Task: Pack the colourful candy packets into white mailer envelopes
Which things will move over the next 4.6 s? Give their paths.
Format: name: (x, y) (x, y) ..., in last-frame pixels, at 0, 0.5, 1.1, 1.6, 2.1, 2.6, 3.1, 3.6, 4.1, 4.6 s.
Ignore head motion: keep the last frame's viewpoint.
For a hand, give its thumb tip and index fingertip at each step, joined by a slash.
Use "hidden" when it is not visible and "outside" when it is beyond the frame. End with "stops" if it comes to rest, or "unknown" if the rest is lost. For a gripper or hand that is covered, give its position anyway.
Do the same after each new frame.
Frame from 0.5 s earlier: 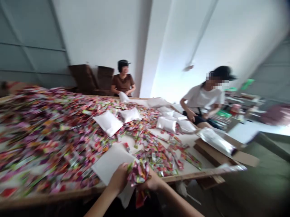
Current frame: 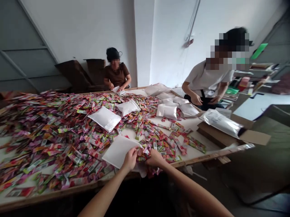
bunch of colourful candy packets: (143, 157) (145, 150) (144, 155) (144, 153) (144, 150) (145, 147) (137, 144) hidden hidden hidden
white mailer envelope: (122, 153) (122, 144) (133, 136) (137, 139) (142, 138) (136, 131) (133, 137) (139, 144) (138, 150) (138, 158)
left hand: (139, 150)/(142, 151) (141, 150)/(144, 153) (137, 152)/(134, 148) (139, 157)/(142, 162) (142, 159)/(148, 160) (140, 151)/(144, 154) (134, 149)/(138, 149) (140, 162)/(139, 165) (137, 166)/(138, 166) (130, 173)/(131, 183)

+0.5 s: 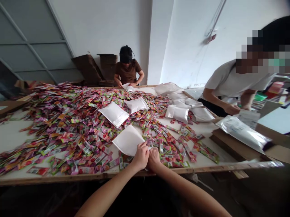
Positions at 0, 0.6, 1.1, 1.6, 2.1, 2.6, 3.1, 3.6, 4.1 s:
bunch of colourful candy packets: (151, 151) (150, 155) (150, 153) (151, 150) (152, 148) (144, 144) hidden hidden hidden
white mailer envelope: (130, 142) (141, 135) (145, 139) (151, 139) (144, 130) (141, 136) (146, 144) (144, 150) (144, 158)
left hand: (147, 150)/(150, 153) (143, 152)/(140, 147) (145, 157)/(149, 163) (149, 159)/(155, 161) (147, 151)/(151, 155) (142, 149)/(145, 149) (147, 162)/(145, 165) (143, 165)/(143, 165) (134, 171)/(135, 181)
right hand: (148, 154)/(148, 154) (146, 149)/(147, 148) unknown

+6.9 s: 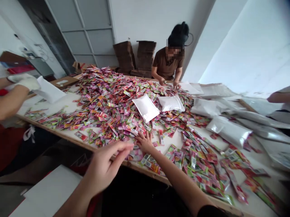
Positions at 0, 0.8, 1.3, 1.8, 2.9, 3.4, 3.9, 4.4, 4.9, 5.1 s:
bunch of colourful candy packets: hidden (162, 138) (143, 135) (145, 138) (157, 147) (157, 129) (167, 134) (191, 130) (191, 127) (185, 130)
right hand: (137, 143)/(136, 137) (168, 140)/(164, 137) (146, 140)/(144, 135) (148, 143)/(148, 140) (165, 152)/(161, 153) (157, 133)/(159, 129) (168, 140)/(167, 134) (189, 137)/(188, 134) (188, 132)/(188, 130) (185, 140)/(183, 135)

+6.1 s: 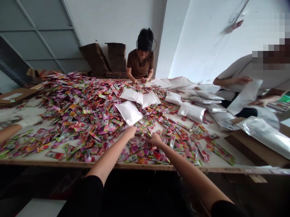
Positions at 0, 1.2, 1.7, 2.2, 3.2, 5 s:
bunch of colourful candy packets: (149, 137) (164, 147) (163, 142) (174, 127) (145, 115) (118, 160)
white mailer envelope: (41, 208) (41, 208) (41, 208) (41, 208) hidden outside
left hand: (135, 135)/(137, 131) (159, 149)/(158, 143) (156, 144)/(154, 135) (127, 138)/(123, 140) (135, 132)/(138, 128) outside
right hand: (148, 141)/(150, 138) (163, 151)/(163, 145) (161, 145)/(165, 145) (169, 131)/(170, 129) (149, 118)/(148, 114) (113, 175)/(114, 173)

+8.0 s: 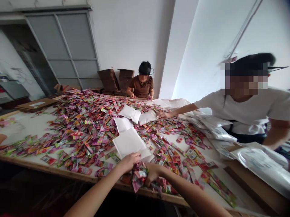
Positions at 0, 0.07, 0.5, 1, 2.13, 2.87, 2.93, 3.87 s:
bunch of colourful candy packets: (141, 175) (141, 176) (146, 161) (151, 171) (148, 160) (146, 163) (146, 164) (150, 171)
white mailer envelope: (132, 146) (132, 146) (126, 146) (130, 148) (142, 137) (145, 137) (146, 138) (147, 148)
left hand: (138, 161)/(140, 164) (137, 161)/(138, 164) (138, 156)/(139, 158) (144, 154)/(145, 150) (140, 162)/(143, 164) (141, 153)/(142, 161) (143, 156)/(144, 162) (146, 164)/(144, 173)
right hand: (148, 185)/(142, 178) (150, 187)/(144, 180) (149, 169)/(147, 164) (145, 173)/(143, 166) (142, 157)/(143, 155) (144, 150)/(143, 152) unknown

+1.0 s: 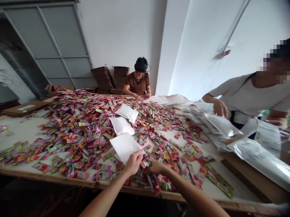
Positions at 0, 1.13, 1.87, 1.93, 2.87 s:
bunch of colourful candy packets: (150, 171) (146, 160) (145, 163) (145, 164) (149, 171)
white mailer envelope: (128, 149) (139, 137) (143, 136) (143, 138) (144, 148)
left hand: (142, 154)/(143, 150) (138, 162)/(141, 164) (139, 154)/(141, 161) (141, 156)/(143, 163) (144, 164)/(143, 174)
right hand: (144, 173)/(142, 166) (140, 157)/(141, 154) (142, 150)/(141, 152) unknown

